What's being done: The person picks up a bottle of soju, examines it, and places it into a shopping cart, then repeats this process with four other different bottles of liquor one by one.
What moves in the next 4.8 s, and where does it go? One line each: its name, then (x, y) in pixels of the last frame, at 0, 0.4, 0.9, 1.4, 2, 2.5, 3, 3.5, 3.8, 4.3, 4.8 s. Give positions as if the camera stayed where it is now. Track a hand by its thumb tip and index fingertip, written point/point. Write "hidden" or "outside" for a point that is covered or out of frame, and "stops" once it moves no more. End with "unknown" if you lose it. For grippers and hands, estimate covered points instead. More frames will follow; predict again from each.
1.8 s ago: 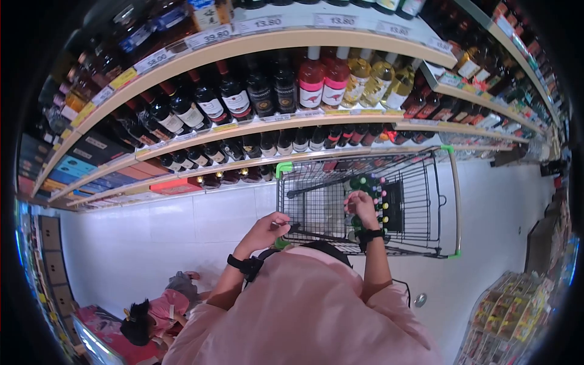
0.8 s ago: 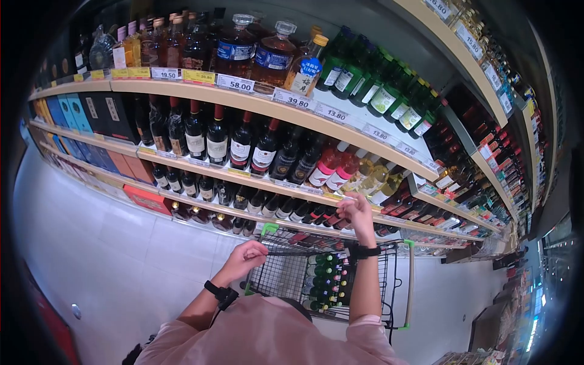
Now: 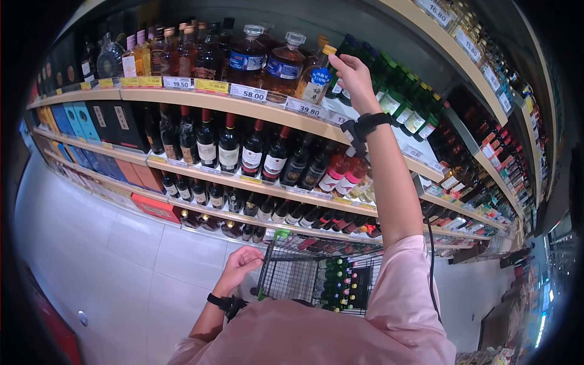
amber plum wine bottle with blue tag: (316, 79) (314, 79) (317, 80) (324, 81) (375, 104) (389, 147) (354, 161) (350, 169) (343, 171) (351, 188) (362, 207)
left hand: (260, 262)/(260, 255) (257, 262)/(259, 256) (258, 260)/(263, 256) (251, 260)/(256, 254) (282, 210)/(284, 209) (350, 172)/(343, 148) (319, 167)/(359, 175) (327, 194)/(334, 172) (344, 210)/(316, 167) (342, 216)/(330, 182) (357, 237)/(345, 200)
right hand: (333, 56)/(339, 59) (320, 56)/(326, 56) (324, 60)/(329, 53) (333, 60)/(340, 56) (396, 55)/(393, 64) (412, 88)/(407, 97) (433, 89)/(414, 113) (389, 119)/(384, 104) (387, 118)/(375, 115) (393, 145)/(393, 156) (408, 174)/(403, 181)

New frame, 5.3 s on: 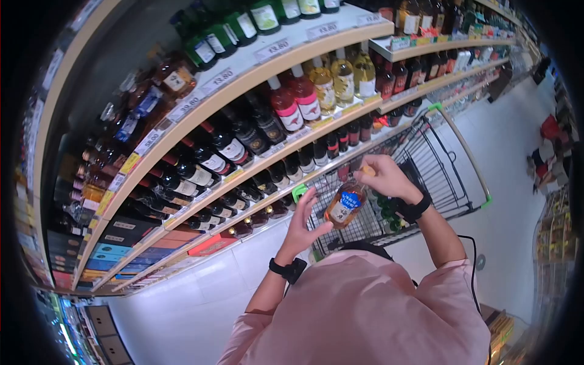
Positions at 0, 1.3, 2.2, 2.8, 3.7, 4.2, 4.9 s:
amber plum wine bottle with blue tag: (347, 202) (365, 233) (364, 204) (358, 185) stops
left hand: (331, 226)/(312, 191) (338, 246)/(337, 240) (304, 247)/(303, 243) (304, 253)/(303, 250) (300, 256)/(299, 253) (291, 253)/(295, 248) (335, 272)/(334, 267)
right hand: (357, 175)/(368, 176) (370, 231)/(374, 226) (368, 201)/(372, 200) (360, 181)/(363, 180) (358, 198)/(360, 196) (363, 231)/(364, 230) (358, 255)/(357, 252)

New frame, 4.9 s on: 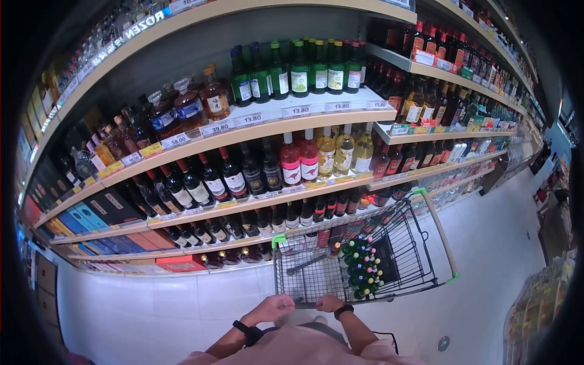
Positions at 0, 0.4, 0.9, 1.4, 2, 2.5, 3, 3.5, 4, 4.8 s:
amber plum wine bottle with cream label: (215, 97) (215, 97) (215, 97) (215, 97) (215, 97) (217, 86) (220, 94) (200, 79) (213, 194) (237, 231)
left hand: (292, 309)/(292, 306) (304, 315)/(304, 311) (281, 303)/(282, 300) (234, 268)/(237, 265) (200, 243)/(201, 241) (196, 246)/(195, 244) (195, 249)/(196, 248) (194, 245)/(195, 242) (205, 222)/(220, 221) (209, 230)/(223, 233)
right hand: (317, 308)/(317, 306) (320, 308)/(318, 305) (318, 308)/(318, 304) (311, 292)/(314, 291) (226, 90)/(232, 85) (208, 83)/(219, 77) (215, 81)/(224, 79) (196, 59)/(207, 50) (202, 170)/(213, 163) (238, 210)/(241, 209)

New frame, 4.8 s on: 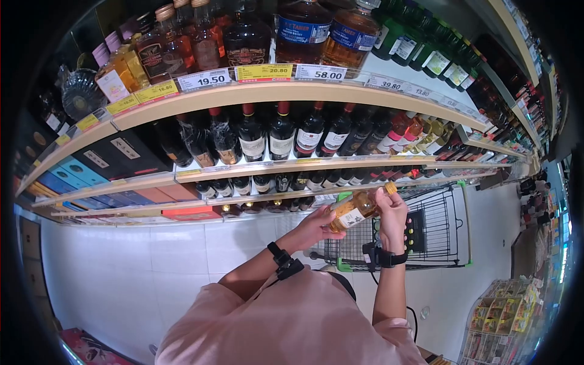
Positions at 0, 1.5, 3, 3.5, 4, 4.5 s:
amber plum wine bottle with cream label: (358, 209) (372, 234) (384, 232) (380, 226) (376, 223) (373, 224)
left hand: (332, 209)/(340, 210) (354, 219)/(358, 235) (389, 248)/(385, 247) (383, 250)/(380, 249) (383, 257)/(376, 257) (385, 253)/(381, 254)
right hand: (380, 191)/(377, 187) (403, 222)/(401, 226) (389, 230)/(389, 232) (384, 225)/(385, 226) (378, 221)/(381, 222) (374, 223)/(377, 221)

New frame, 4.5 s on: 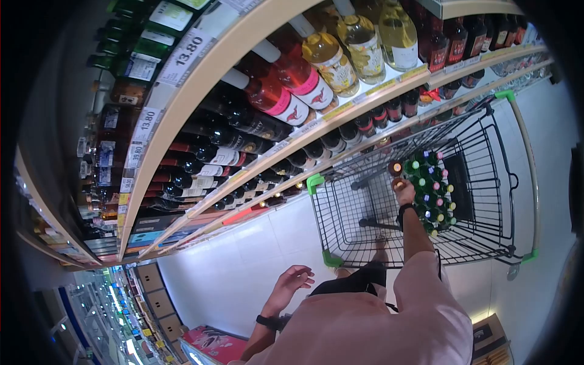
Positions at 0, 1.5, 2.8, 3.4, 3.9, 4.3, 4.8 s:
squat whisky bottle with blue label: (109, 120) (109, 120) (118, 124) (78, 136) (105, 188) (214, 244) (271, 263)
left hand: (305, 274)/(310, 271) (223, 249)/(226, 254) (209, 260)/(212, 260) (214, 259)/(213, 257) (209, 251)/(210, 250) (189, 281)/(190, 248) (244, 320)/(251, 275)
right hand: (395, 186)/(401, 181) (164, 146)/(182, 153) (104, 163)/(103, 124) (54, 175)/(61, 152) (61, 229)/(69, 191) (158, 285)/(165, 221) (266, 289)/(269, 239)

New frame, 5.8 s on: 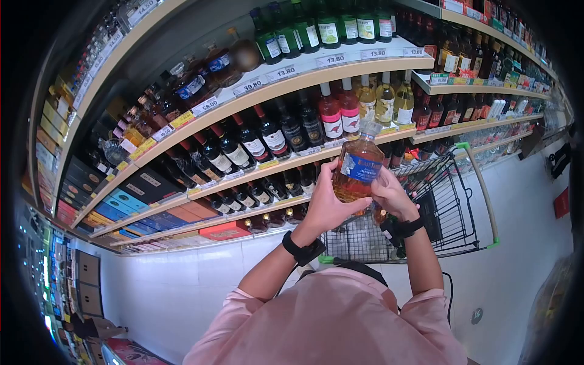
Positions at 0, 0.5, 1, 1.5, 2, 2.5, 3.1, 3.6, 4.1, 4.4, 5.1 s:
squat whisky bottle with blue label: (359, 170) (352, 166) (350, 161) (344, 165) (354, 161) (364, 175) (385, 225) (387, 230) (384, 230) stops
left hand: (368, 201)/(341, 164) (364, 192)/(336, 165) (349, 180)/(341, 160) (312, 166)/(359, 170) (355, 184)/(343, 154) (363, 203)/(347, 161) (339, 229)/(336, 215) (319, 241)/(319, 235) (311, 258)/(310, 253) (313, 260)/(311, 256) (322, 239)/(322, 236)
right hand: (371, 180)/(361, 161) (365, 172)/(355, 160) (372, 166)/(360, 155) (366, 170)/(358, 148) (364, 171)/(361, 150) (387, 167)/(386, 139) (387, 225)/(394, 215) (383, 230)/(393, 230) (381, 228)/(390, 231) (380, 227)/(389, 230) (394, 226)/(391, 229)

